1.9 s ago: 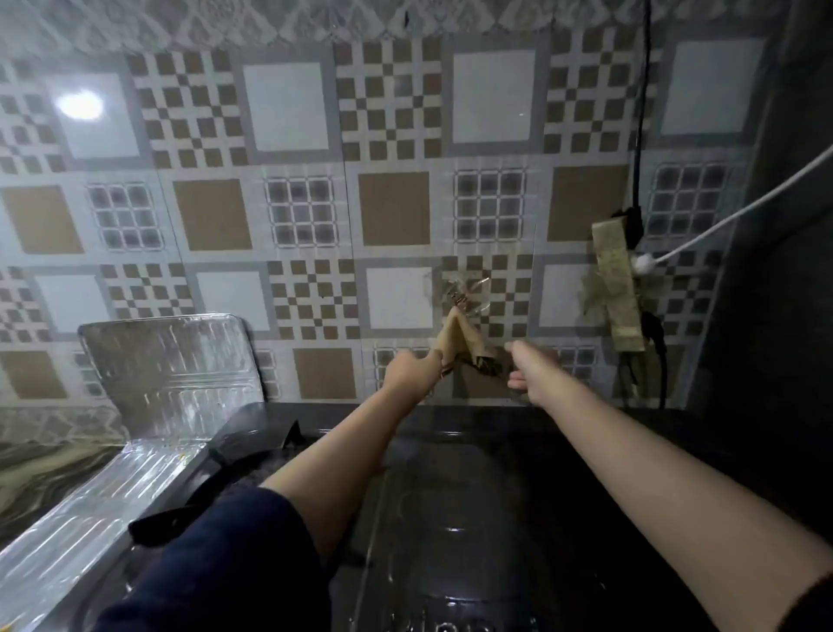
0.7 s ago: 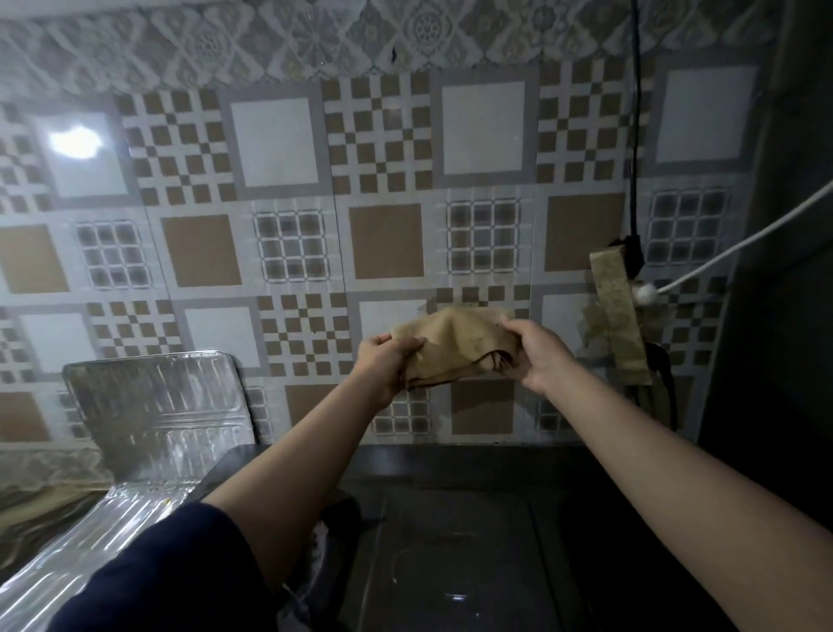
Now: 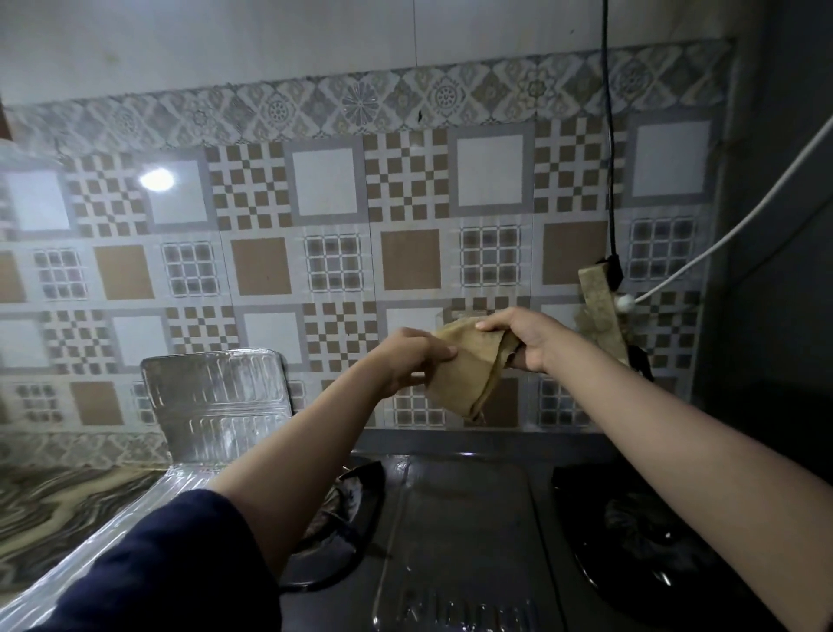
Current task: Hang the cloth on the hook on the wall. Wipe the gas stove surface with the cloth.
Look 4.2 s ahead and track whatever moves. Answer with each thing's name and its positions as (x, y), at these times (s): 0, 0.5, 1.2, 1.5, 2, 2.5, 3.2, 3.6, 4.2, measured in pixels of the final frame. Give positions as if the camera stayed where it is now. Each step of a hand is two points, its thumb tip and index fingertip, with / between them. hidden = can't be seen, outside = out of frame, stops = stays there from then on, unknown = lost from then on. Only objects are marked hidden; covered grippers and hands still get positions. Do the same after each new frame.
tan cloth: (469, 366) (463, 351) (451, 354) (415, 378) (292, 431) (194, 512) (146, 581) outside outside
left hand: (452, 355)/(449, 355) (450, 329)/(440, 325) (427, 335)/(389, 338) (380, 368)/(365, 379) (262, 427)/(235, 449) outside outside/(92, 618) stops
right hand: (478, 332)/(473, 329) (484, 322)/(492, 321) (453, 326)/(458, 325) (420, 350)/(412, 363) (290, 422)/(284, 412) (202, 508)/(201, 495) (176, 603)/(139, 558) outside/(146, 605) outside

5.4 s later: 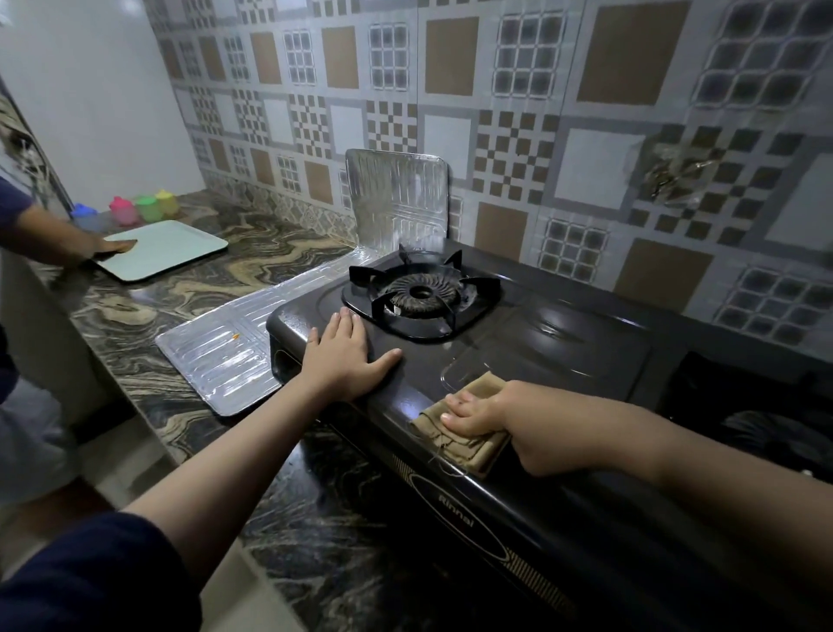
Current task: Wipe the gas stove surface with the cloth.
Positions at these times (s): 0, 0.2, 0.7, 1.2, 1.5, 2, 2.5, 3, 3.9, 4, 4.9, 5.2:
tan cloth: (465, 426) (479, 435) (548, 276) (528, 288) (531, 289) (516, 318) (472, 358) (464, 396) (569, 288) (572, 274) (528, 336) (494, 363)
left hand: (398, 349)/(356, 309) (398, 350)/(356, 311) (433, 364)/(386, 296) (433, 361)/(377, 305) (431, 361)/(377, 309) (433, 363)/(378, 310) (432, 361)/(376, 312) (431, 360)/(376, 313) (439, 365)/(422, 308) (464, 394)/(452, 322) (475, 416)/(454, 339) (474, 413)/(453, 339)
right hand: (511, 435)/(428, 414) (524, 444)/(445, 426) (566, 278)/(553, 279) (538, 305)/(533, 274) (524, 299)/(525, 276) (502, 330)/(500, 298) (475, 382)/(457, 338) (474, 427)/(444, 370) (589, 295)/(577, 301) (588, 288)/(577, 278) (507, 347)/(518, 315) (483, 383)/(491, 341)

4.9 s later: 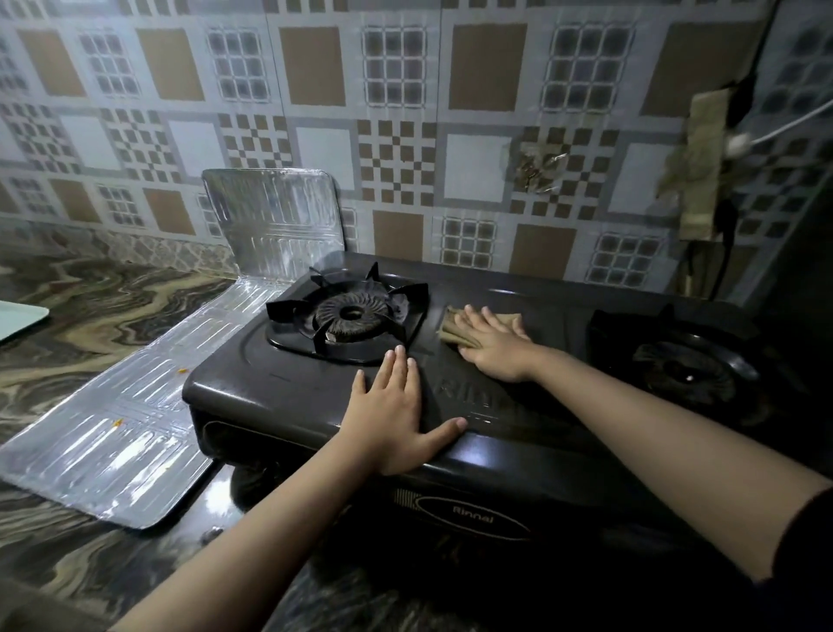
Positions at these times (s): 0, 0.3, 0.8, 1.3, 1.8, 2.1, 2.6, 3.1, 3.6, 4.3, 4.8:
tan cloth: (471, 330) (456, 364) (473, 403) (512, 430) (562, 344) (547, 274) (508, 295) (513, 299) (517, 335) (549, 431) (568, 437)
left hand: (460, 420)/(410, 352) (459, 417)/(408, 352) (466, 432)/(410, 352) (468, 447)/(409, 353) (489, 411)/(433, 339) (512, 367)/(465, 313) (508, 364)/(467, 312) (511, 363)/(468, 312) (509, 363)/(468, 313) stops
right hand: (458, 346)/(455, 313) (454, 386)/(445, 344) (488, 421)/(475, 431) (515, 441)/(531, 460) (561, 318)/(571, 340) (552, 277)/(548, 284) (522, 310)/(502, 280) (532, 319)/(505, 287) (544, 364)/(507, 326) (597, 483)/(533, 413) (627, 441)/(583, 448)

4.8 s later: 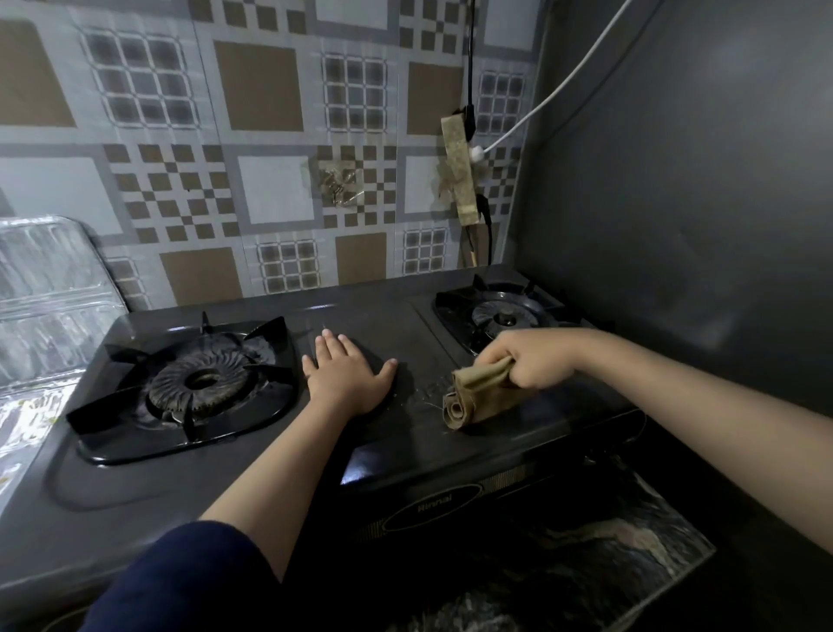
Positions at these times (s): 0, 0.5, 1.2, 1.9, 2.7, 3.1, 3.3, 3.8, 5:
tan cloth: (482, 392) (419, 296) (441, 355) (421, 356) (580, 324) (583, 336) (579, 345) (543, 369) (495, 396)
right hand: (521, 374)/(494, 395) (463, 314)/(409, 262) (481, 337)/(453, 344) (455, 368)/(414, 342) (597, 338)/(597, 321) (590, 350)/(587, 339) (589, 359)/(584, 352) (541, 382)/(547, 359) (524, 409)/(475, 384)

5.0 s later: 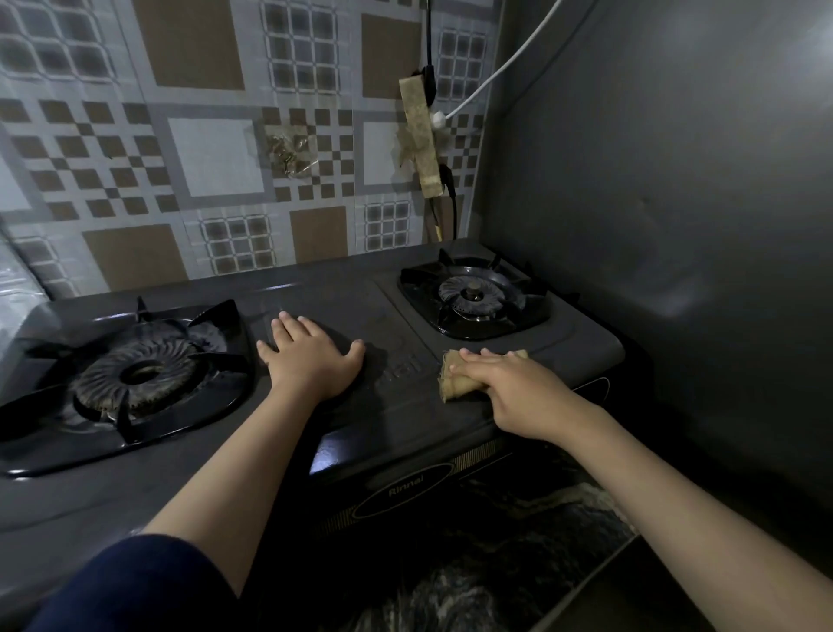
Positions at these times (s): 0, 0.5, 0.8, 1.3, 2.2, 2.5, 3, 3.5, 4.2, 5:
tan cloth: (465, 374) (496, 358) (458, 251) (299, 251) (390, 265) (406, 261) (431, 252) (437, 248) (436, 248) (454, 254)
left hand: (359, 341)/(297, 316) (356, 342)/(297, 314) (358, 330)/(296, 315) (384, 316)/(314, 301) stops
right hand: (494, 385)/(445, 363) (513, 342)/(497, 368) (453, 239)/(441, 248) (320, 251)/(294, 254) (417, 251)/(380, 270) (428, 245)/(397, 266) (448, 239)/(436, 262) (454, 240)/(444, 258) (456, 256)/(443, 258) (478, 245)/(451, 259)

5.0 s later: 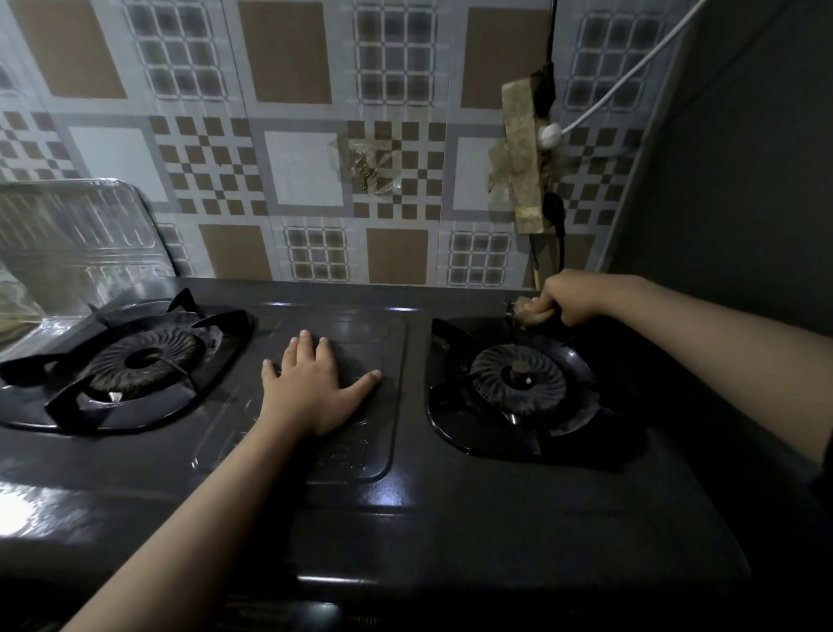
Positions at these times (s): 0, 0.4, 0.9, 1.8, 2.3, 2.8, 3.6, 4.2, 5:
tan cloth: (532, 311) (570, 316) (594, 328) (612, 357) (652, 402) (645, 455) (397, 302) (83, 281) (86, 311)
left hand: (376, 370)/(321, 333) (377, 370)/(321, 334) (377, 371)/(323, 335) (378, 369)/(321, 336) (377, 373)/(321, 338) (381, 373)/(327, 339) (362, 368)/(330, 342) (78, 401)/outside (76, 413)/outside
right hand: (568, 308)/(529, 318) (609, 316)/(569, 324) (620, 344)/(586, 341) (641, 382)/(615, 369) (672, 438)/(656, 420) (680, 504)/(652, 452) (410, 290)/(385, 294) (118, 275)/(75, 281) (110, 286)/(88, 311)

